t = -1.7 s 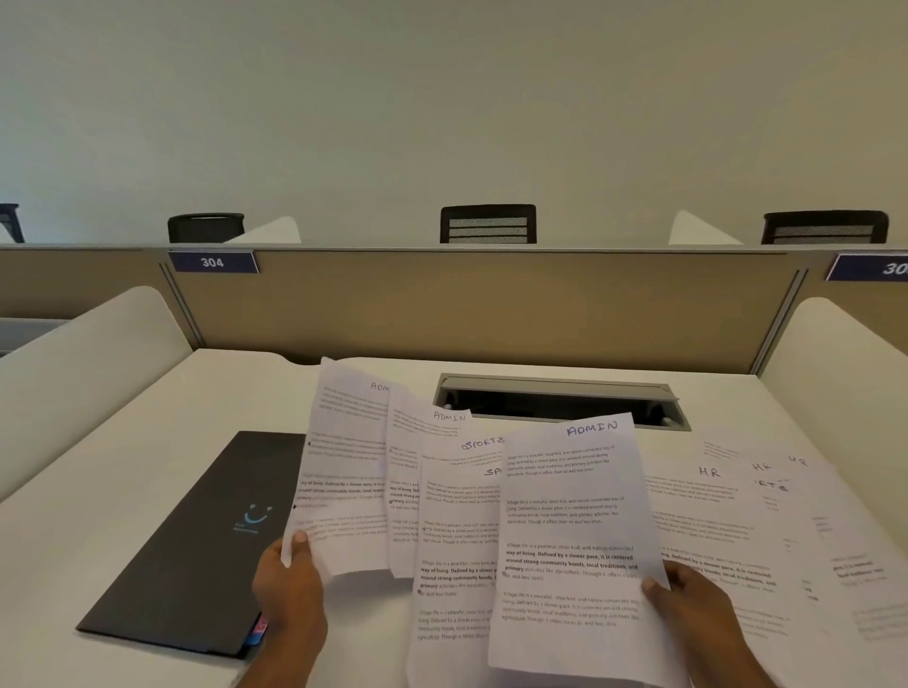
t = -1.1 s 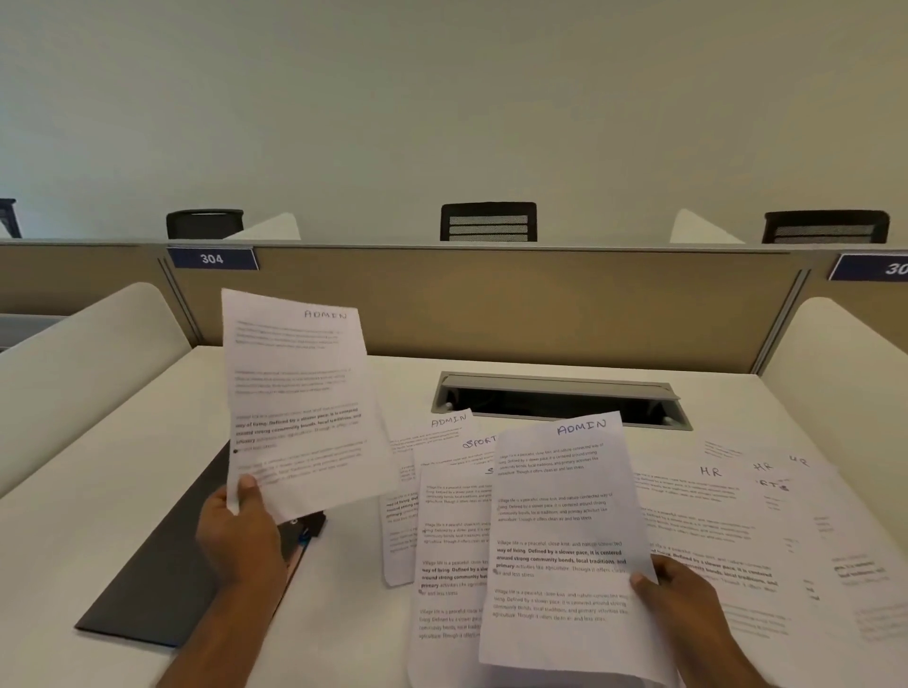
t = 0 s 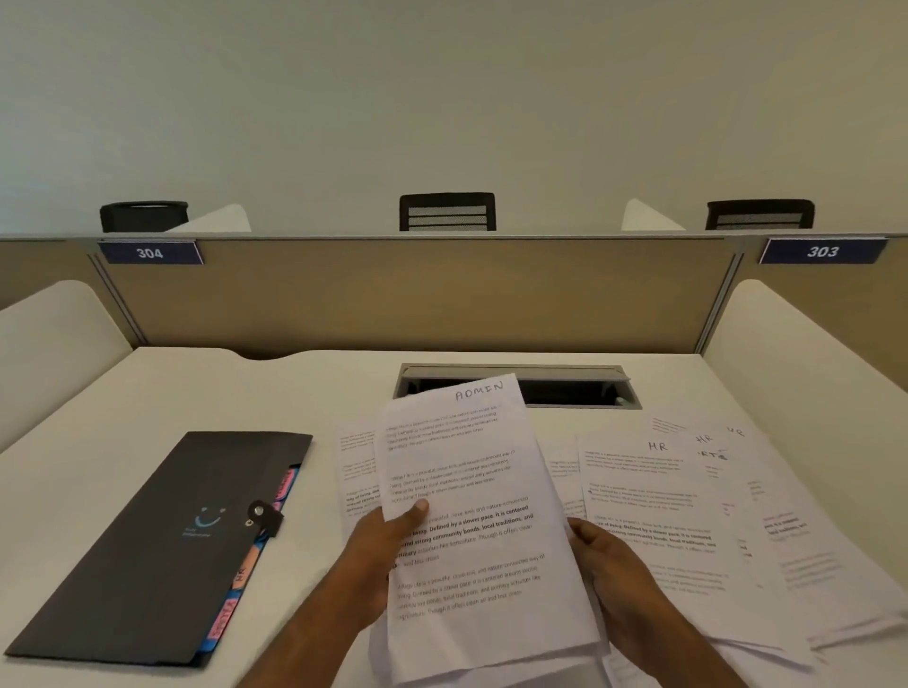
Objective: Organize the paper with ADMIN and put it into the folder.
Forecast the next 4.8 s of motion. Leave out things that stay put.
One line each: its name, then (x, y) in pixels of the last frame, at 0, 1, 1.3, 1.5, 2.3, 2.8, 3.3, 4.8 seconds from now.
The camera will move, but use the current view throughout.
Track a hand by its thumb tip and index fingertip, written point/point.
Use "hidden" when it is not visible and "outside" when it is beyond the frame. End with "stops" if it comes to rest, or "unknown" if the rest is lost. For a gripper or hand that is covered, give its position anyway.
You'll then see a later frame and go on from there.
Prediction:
stack of ADMIN papers: (490, 536) (518, 486) (527, 496) (528, 500) (508, 542) (506, 563) (505, 547) (451, 532)
sheet marked ADMIN: (356, 475) (360, 467) (360, 446) (335, 429) (495, 553) hidden hidden hidden
left hand: (430, 505)/(434, 496) (377, 520)/(347, 517) (335, 499)/(337, 506) (295, 471)/(297, 470) (442, 554)/(441, 546) (460, 546)/(454, 524) (467, 540)/(457, 517) (431, 531)/(411, 512)
right hand: (558, 532)/(538, 533) (567, 505)/(562, 487) (574, 518)/(570, 502) (577, 521)/(573, 504) (561, 539)/(551, 523) (590, 529)/(563, 528) (597, 561)/(595, 551) (609, 563)/(620, 542)

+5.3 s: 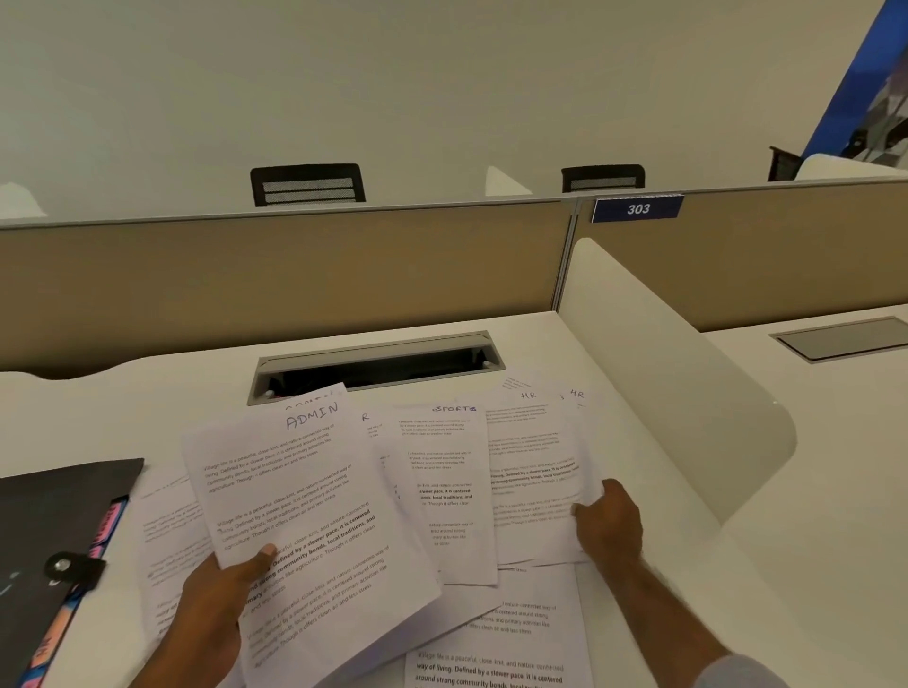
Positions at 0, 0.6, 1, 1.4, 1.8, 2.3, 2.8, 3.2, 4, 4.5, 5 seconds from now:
stack of ADMIN papers: (305, 533) (287, 533) (270, 542) (249, 558) (240, 566) (243, 569) (252, 565) (253, 566) (181, 599) (171, 590) (154, 570)
sheet marked HR: (536, 475) (441, 435) (510, 389) (450, 460) (337, 436) stops
bunch of SPORTS and HR papers: (443, 489) hidden hidden hidden hidden (428, 545) (441, 363) (428, 401) (346, 559) (345, 562) (422, 504)
left hand: (278, 541)/(257, 521) (260, 545)/(241, 517) (249, 555)/(232, 528) (223, 575)/(205, 553) (214, 585)/(199, 557) (211, 585)/(196, 563) (221, 581)/(202, 563) (219, 584)/(196, 573) (183, 612)/(166, 604) (158, 610)/(142, 589) (119, 596)/(102, 573)
right hand: (575, 505)/(597, 496) (471, 486)/(474, 472) (549, 421)/(559, 414) (469, 502)/(479, 486) (450, 536)/(476, 516) (447, 504)/(448, 501) (521, 388)/(539, 409) (512, 434)/(519, 449) (482, 500)/(510, 480) (401, 564)/(412, 555) (474, 492)/(508, 515)

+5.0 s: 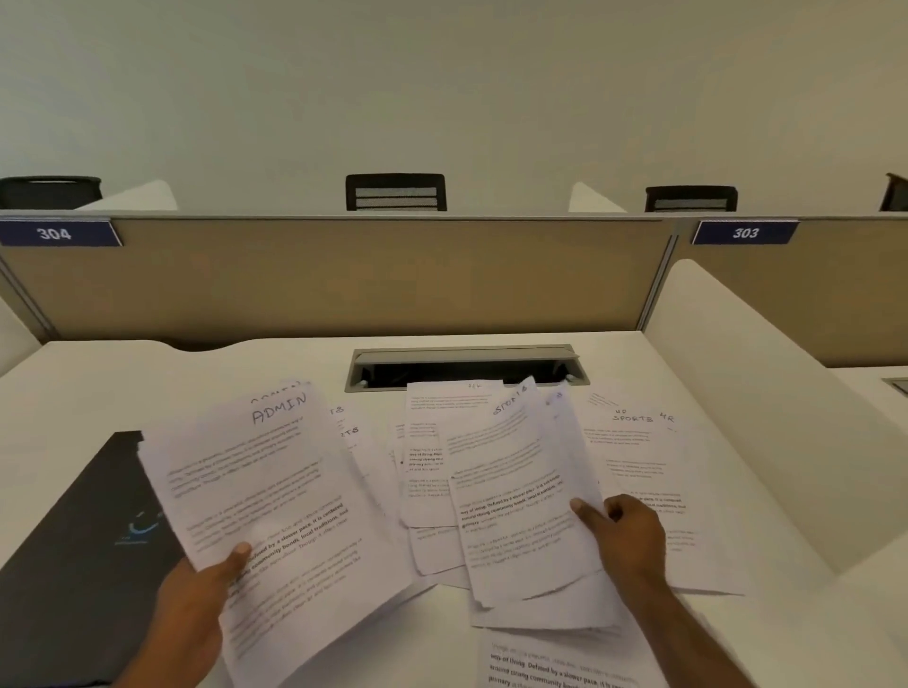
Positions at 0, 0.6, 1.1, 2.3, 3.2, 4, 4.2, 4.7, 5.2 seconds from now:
stack of ADMIN papers: (277, 528) (306, 532) (346, 530) (457, 546) (447, 556) (455, 563) (457, 563) (355, 513) (438, 525)
sheet marked HR: (560, 660) (560, 660) (560, 660) (560, 660) outside (780, 543) (772, 461) (589, 539) (568, 597)
bunch of SPORTS and HR papers: (522, 504) (550, 515) (590, 510) (556, 532) (556, 532) (556, 532) (556, 532) (556, 532) hidden
left hand: (252, 545)/(236, 523) (284, 545)/(269, 519) (323, 540)/(306, 524) (429, 541)/(404, 521) (421, 548)/(398, 524) (427, 554)/(406, 532) (426, 551)/(405, 532) (336, 530)/(317, 506) (399, 523)/(388, 497)
right hand: (572, 500)/(609, 528) (642, 498)/(633, 520) (724, 525)/(718, 518) (619, 517)/(621, 499) (719, 675)/(764, 594) (880, 546)/(876, 539) (884, 456)/(874, 450) (635, 485)/(628, 491) (551, 467)/(536, 493)

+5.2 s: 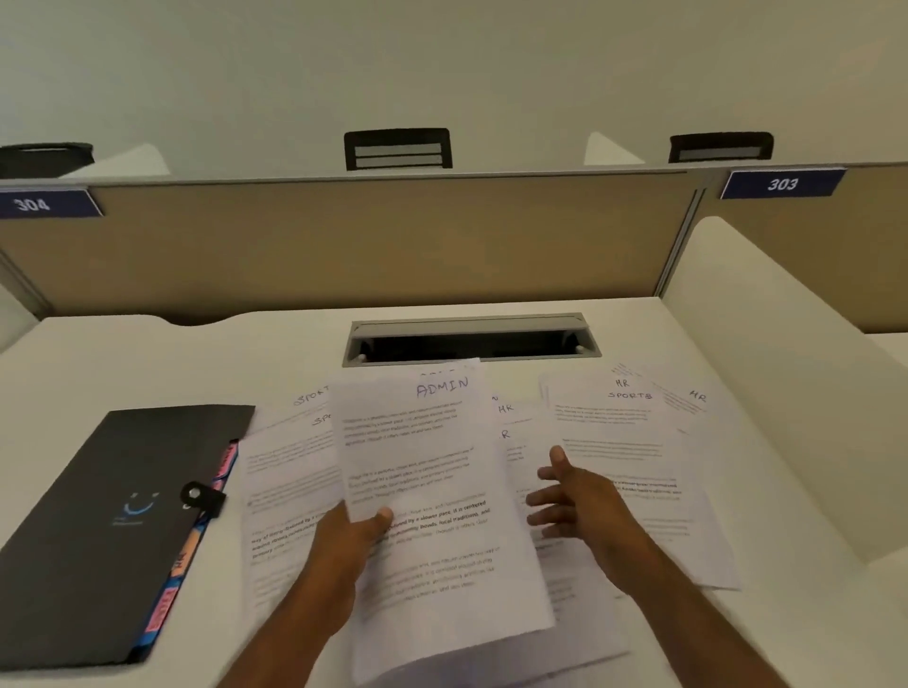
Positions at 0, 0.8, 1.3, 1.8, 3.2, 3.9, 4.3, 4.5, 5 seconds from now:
stack of ADMIN papers: (433, 511) (549, 477) (570, 484) (564, 491) (554, 499) (573, 490) (584, 499) (593, 499) (607, 500)
sheets marked SPORTS: (288, 504) (288, 504) (288, 504) (288, 504) (304, 522) (298, 540) (290, 525) stops
sheet marked HR: hidden hidden (405, 442) (445, 439) (423, 484) (423, 484) (423, 484) (424, 461) (511, 427)
left hand: (391, 509)/(381, 481) (397, 486)/(399, 490) (436, 470)/(429, 465) (427, 490)/(433, 480) (257, 519)/(251, 513) (260, 563)/(271, 513) (371, 510)/(364, 493) (442, 509)/(403, 489) (486, 484)/(489, 484)
right hand: (553, 452)/(537, 478) (605, 493)/(597, 472) (629, 492)/(620, 471) (627, 498)/(617, 477) (620, 512)/(606, 488) (639, 512)/(627, 483) (655, 520)/(643, 493) (660, 520)/(647, 494) (673, 516)/(664, 494)

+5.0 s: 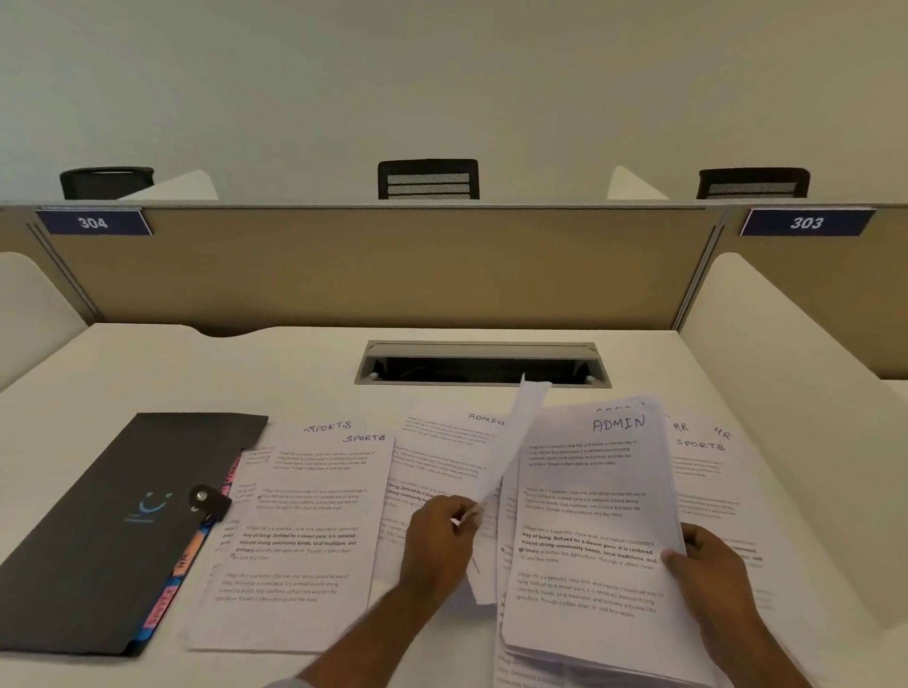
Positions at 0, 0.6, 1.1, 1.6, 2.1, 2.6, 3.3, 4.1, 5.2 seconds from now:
stack of ADMIN papers: (603, 536) (592, 535) (600, 516) (572, 495) (555, 492) (561, 468) (481, 534) (457, 464) (403, 450)
sheet marked ADMIN: (437, 475) (437, 475) (437, 475) (449, 429) (436, 390) (434, 312) (480, 551) hidden hidden
sheet marked HR: (508, 454) (398, 506) (440, 575) stops
left hand: (480, 510)/(483, 509) (334, 521)/(340, 517) (416, 457)/(395, 448) (449, 427)/(402, 390) (425, 339)/(423, 337) (410, 230)/(413, 215) (418, 438)/(382, 422) (404, 435)/(402, 404) (374, 488)/(375, 464)
right hand: (670, 559)/(662, 534) (658, 562)/(652, 535) (666, 545)/(660, 520) (634, 516)/(627, 494) (613, 508)/(607, 487) (616, 485)/(609, 464) (548, 516)/(540, 500) (501, 485)/(507, 451) (481, 538)/(474, 512)

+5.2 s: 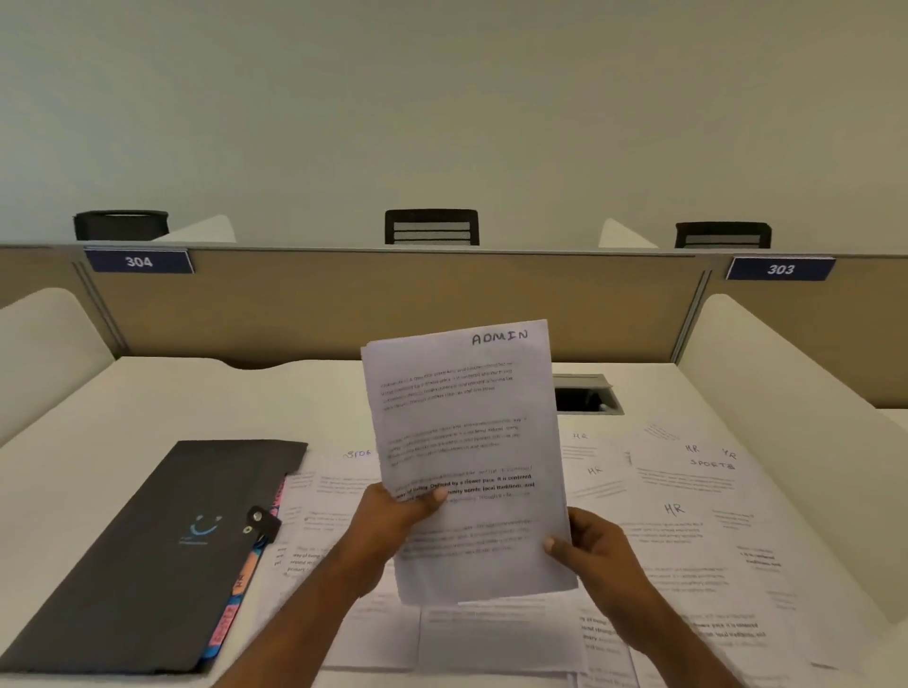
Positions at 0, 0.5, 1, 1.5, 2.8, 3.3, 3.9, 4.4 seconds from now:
stack of ADMIN papers: (468, 461) (449, 471) (407, 496) (412, 505) (300, 482) (226, 504) (210, 496) (212, 544)
black folder with smiley: (167, 550) (167, 550) (167, 550) (160, 546) (141, 535) (138, 549) (172, 545) (166, 555)
left hand: (449, 494)/(443, 474) (295, 508)/(290, 511) (233, 609)/(199, 570) (206, 573)/(207, 559) (163, 560)/(184, 511) (177, 564)/(187, 519) (169, 568)/(171, 509) (194, 594)/(191, 546)
right hand: (543, 539)/(533, 517) (499, 542)/(491, 523) (455, 563)/(451, 541) (455, 568)/(455, 543) (356, 535)/(345, 515) (257, 552)/(250, 535) (175, 573)/(159, 597) (258, 562)/(267, 548)

